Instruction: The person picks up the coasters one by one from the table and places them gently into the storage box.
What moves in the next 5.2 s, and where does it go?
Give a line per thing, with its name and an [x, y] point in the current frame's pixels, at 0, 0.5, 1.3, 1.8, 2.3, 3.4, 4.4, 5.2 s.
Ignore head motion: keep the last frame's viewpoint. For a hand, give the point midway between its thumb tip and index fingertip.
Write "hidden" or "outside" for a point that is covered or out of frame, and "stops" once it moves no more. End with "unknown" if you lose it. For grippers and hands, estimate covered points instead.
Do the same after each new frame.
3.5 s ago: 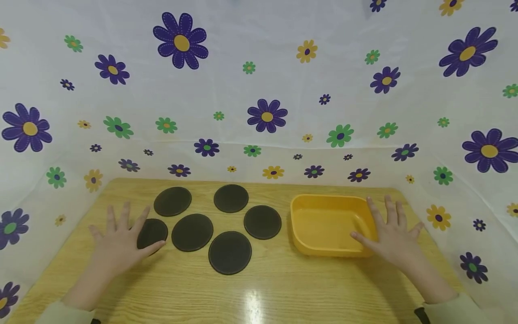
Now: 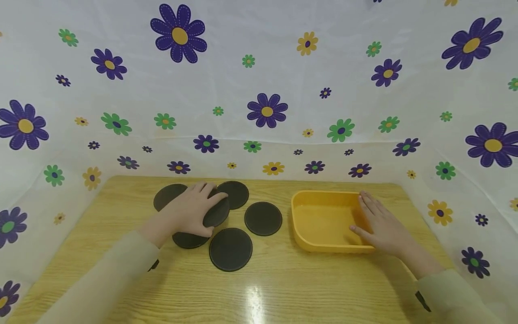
black round coaster: [213, 210] [247, 205] [305, 211] [322, 216] [320, 218] [315, 225] stops
left hand: [223, 210] [257, 209] [311, 215] [328, 219] [328, 220] [323, 219] [265, 192] [213, 190]

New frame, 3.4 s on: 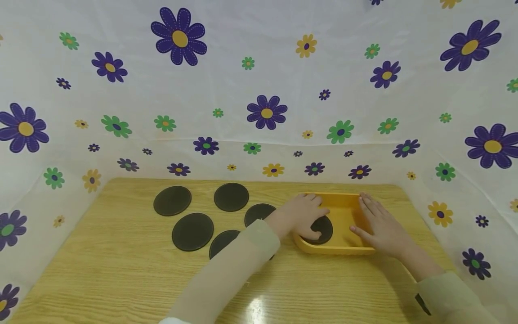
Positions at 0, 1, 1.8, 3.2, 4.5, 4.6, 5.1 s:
black round coaster: [172, 201] [172, 201] [172, 201] [175, 199] [199, 199] [203, 199] [233, 198]
left hand: [324, 221] [265, 194] [213, 192] [190, 196] [214, 197] [218, 197] [243, 199]

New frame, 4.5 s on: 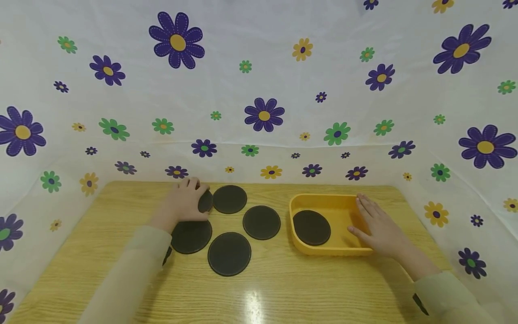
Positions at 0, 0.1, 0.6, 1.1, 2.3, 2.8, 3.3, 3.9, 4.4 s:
black round coaster: [197, 202] [201, 201] [231, 200] [266, 203] [318, 218] [315, 225] stops
left hand: [212, 199] [216, 199] [241, 200] [277, 206] [327, 220] [328, 224] [325, 221] [310, 213] [288, 201]

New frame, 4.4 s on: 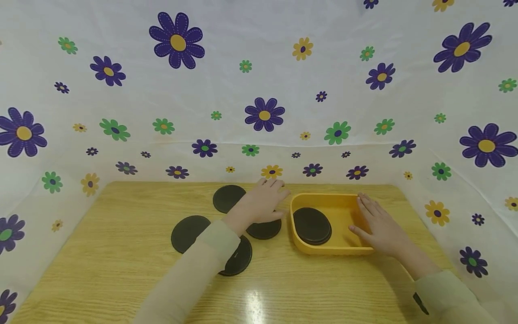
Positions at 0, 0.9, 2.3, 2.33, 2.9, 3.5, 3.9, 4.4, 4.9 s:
black round coaster: [230, 199] [230, 199] [231, 198] [231, 198] [245, 193] [274, 200] [293, 208] [317, 217] [318, 222]
left hand: [288, 201] [247, 191] [244, 198] [244, 198] [256, 195] [284, 202] [304, 210] [325, 218] [328, 220]

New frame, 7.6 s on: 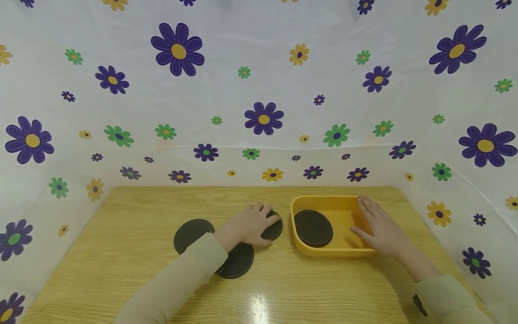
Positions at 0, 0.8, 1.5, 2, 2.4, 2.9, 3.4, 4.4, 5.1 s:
black round coaster: [265, 225] [264, 222] [278, 208] [305, 211] [320, 218] [318, 223] [316, 227] stops
left hand: [278, 228] [275, 223] [287, 210] [312, 215] [327, 221] [327, 227] [325, 230] [321, 225] [300, 231]

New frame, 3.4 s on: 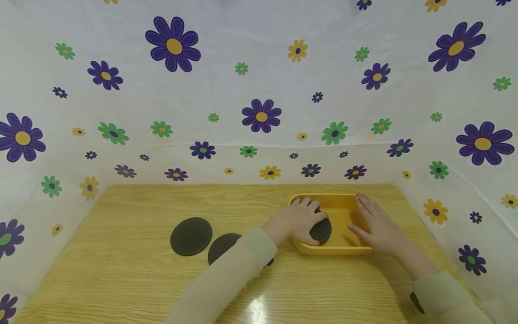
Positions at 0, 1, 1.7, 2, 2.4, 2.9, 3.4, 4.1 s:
left hand: [323, 228] [318, 223] [298, 229] [283, 236] [265, 248] [253, 258] [246, 259] [246, 258]

